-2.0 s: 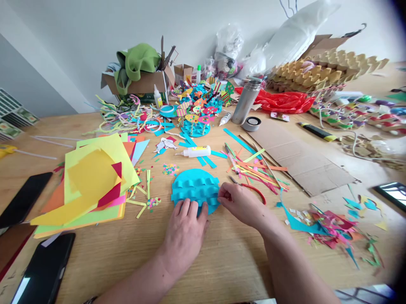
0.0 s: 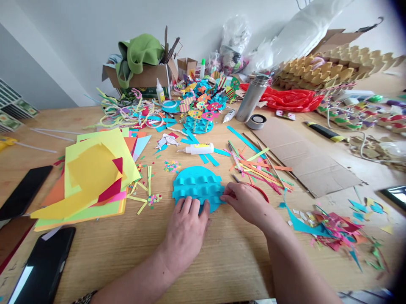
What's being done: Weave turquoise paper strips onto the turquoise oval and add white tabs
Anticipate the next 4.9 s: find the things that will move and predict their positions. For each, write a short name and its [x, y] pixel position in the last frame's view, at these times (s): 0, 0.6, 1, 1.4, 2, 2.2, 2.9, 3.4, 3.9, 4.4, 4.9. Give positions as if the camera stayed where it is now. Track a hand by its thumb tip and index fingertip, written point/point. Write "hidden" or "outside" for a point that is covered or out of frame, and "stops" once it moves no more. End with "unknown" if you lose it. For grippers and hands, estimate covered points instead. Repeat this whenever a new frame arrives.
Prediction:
right hand: [223, 196]/[225, 199] [222, 196]/[224, 199] [221, 195]/[224, 198] [220, 195]/[225, 198] [227, 196]/[224, 196] [230, 209]/[223, 201] [226, 209]/[219, 199] [225, 209]/[218, 198] stops

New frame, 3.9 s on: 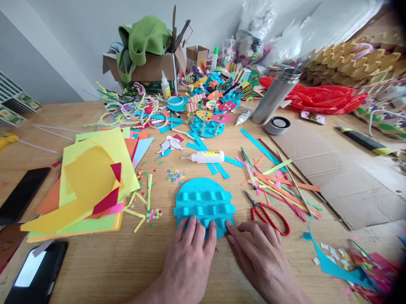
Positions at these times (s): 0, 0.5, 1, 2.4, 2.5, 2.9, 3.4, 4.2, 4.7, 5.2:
left hand: [212, 245]/[214, 224] [214, 244]/[214, 224] [214, 244]/[217, 223] [172, 236]/[181, 225] [170, 231]/[179, 221] [171, 219]/[173, 212] [166, 232]/[178, 224] [169, 240]/[184, 223] [170, 241]/[186, 223] [173, 241]/[186, 222]
right hand: [235, 238]/[226, 223] [235, 238]/[226, 222] [233, 240]/[227, 224] [219, 245]/[214, 228] [218, 244]/[213, 228] [215, 244]/[212, 227] [203, 247]/[199, 228] [195, 245]/[195, 228] stops

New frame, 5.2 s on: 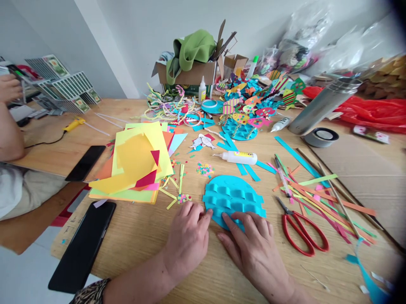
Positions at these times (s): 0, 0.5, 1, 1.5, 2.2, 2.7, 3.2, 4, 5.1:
left hand: [201, 224]/[214, 211] [203, 224]/[214, 212] [204, 224]/[213, 211] [204, 225]/[212, 213] [201, 225]/[214, 213] [200, 225]/[214, 211] [199, 224]/[215, 210] [199, 223]/[215, 211] [216, 237]/[229, 216]
right hand: [223, 232]/[223, 217] [223, 232]/[222, 217] [231, 234]/[228, 214] [223, 235]/[223, 217] [224, 233]/[223, 217] [225, 233]/[223, 217] [224, 233]/[223, 217] [249, 237]/[240, 215] [250, 234]/[237, 227]

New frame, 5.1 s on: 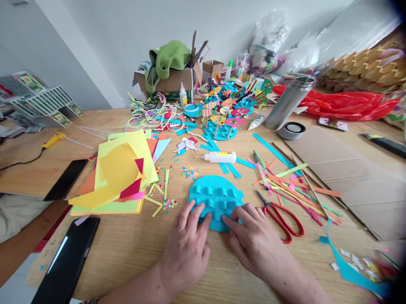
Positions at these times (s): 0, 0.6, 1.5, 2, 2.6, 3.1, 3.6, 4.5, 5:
left hand: [202, 239]/[213, 216] [203, 238]/[214, 216] [197, 236]/[212, 215] [193, 233]/[210, 209] [189, 249]/[185, 214] [174, 219]/[175, 207] [178, 178]/[176, 170] [181, 190]/[176, 174] [185, 189]/[179, 173]
right hand: [232, 231]/[221, 225] [231, 231]/[222, 227] [259, 215]/[239, 207] [254, 212]/[240, 193] [222, 175]/[215, 167] [232, 183]/[228, 187] [258, 227]/[241, 225] unknown

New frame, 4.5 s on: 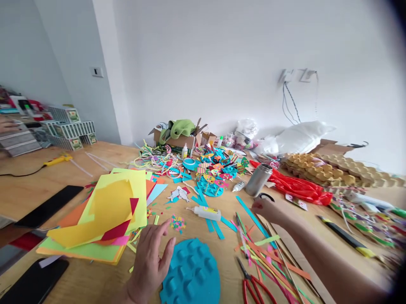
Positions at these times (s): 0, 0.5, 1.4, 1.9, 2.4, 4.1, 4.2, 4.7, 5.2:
long turquoise paper strip: hidden hidden hidden hidden hidden [251, 216] [250, 216] [240, 207] [248, 215]

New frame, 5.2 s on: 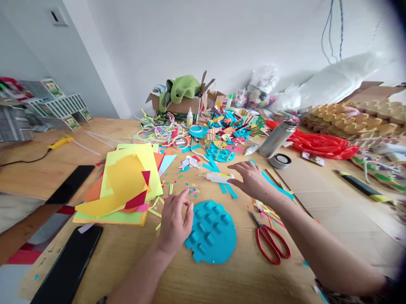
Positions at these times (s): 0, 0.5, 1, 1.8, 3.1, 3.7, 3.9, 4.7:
long turquoise paper strip: [270, 182] [270, 182] [270, 182] [262, 175] outside outside [260, 297] [234, 246]
left hand: [190, 204]/[190, 189] [190, 204]/[191, 189] [189, 204]/[190, 189] [189, 204]/[188, 189] [194, 201]/[192, 192] [201, 192]/[199, 183] [192, 204]/[192, 193] [179, 258]/[187, 233]
right hand: [227, 178]/[226, 169] [227, 179]/[225, 169] [254, 161]/[251, 159] [253, 172]/[255, 168] [260, 264]/[251, 256] [263, 288]/[265, 292] [250, 264]/[256, 269] [219, 232]/[222, 241]

